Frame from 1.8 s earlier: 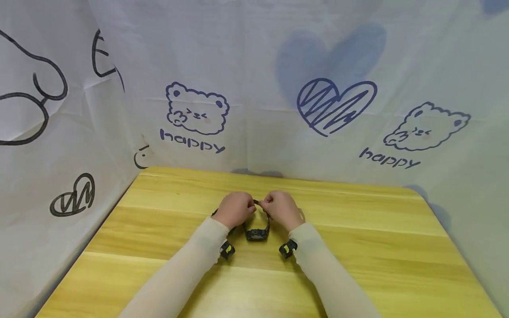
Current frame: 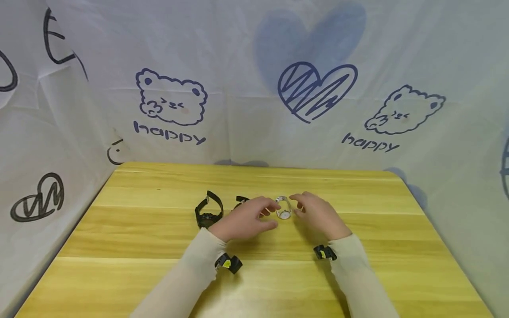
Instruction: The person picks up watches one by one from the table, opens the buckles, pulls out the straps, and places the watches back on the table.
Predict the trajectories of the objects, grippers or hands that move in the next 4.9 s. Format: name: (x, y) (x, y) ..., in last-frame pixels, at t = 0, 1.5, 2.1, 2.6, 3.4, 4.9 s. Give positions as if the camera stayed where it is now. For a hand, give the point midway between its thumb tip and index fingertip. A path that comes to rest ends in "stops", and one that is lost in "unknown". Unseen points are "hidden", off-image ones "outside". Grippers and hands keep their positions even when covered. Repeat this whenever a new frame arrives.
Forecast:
white strap wristwatch: (283, 208) (274, 193) (263, 201) (255, 209) (255, 210) (262, 210)
left hand: (275, 212) (258, 184) (258, 188) (255, 201) (258, 208) (258, 206)
right hand: (288, 202) (274, 205) (269, 207) (261, 199) (257, 208) (264, 207)

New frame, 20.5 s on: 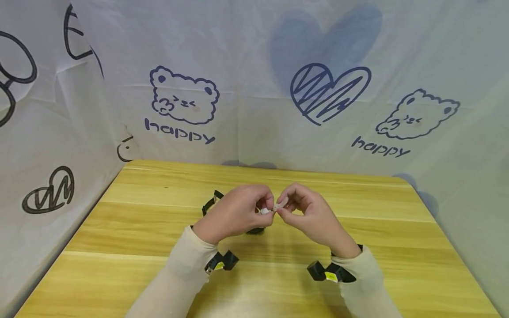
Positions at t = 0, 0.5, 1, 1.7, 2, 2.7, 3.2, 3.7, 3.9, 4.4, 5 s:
white strap wristwatch: (271, 208) (270, 209) (275, 204) (282, 200) (277, 215) (275, 216) (281, 208) stops
left hand: (267, 211) (266, 210) (273, 204) (276, 202) (279, 205) (284, 204) (283, 200) (284, 194) (282, 193) stops
right hand: (275, 204) (273, 205) (276, 200) (281, 195) (281, 197) (284, 198) (282, 194) stops

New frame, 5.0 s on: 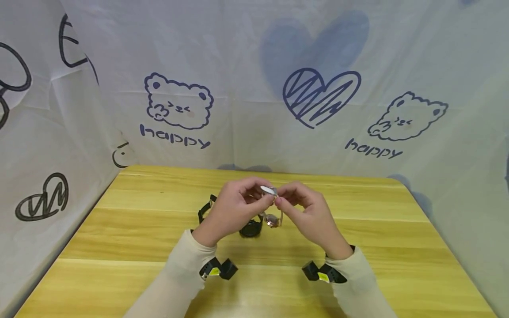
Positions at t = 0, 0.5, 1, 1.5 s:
right hand: (273, 197) (275, 197) (280, 193) (283, 190)

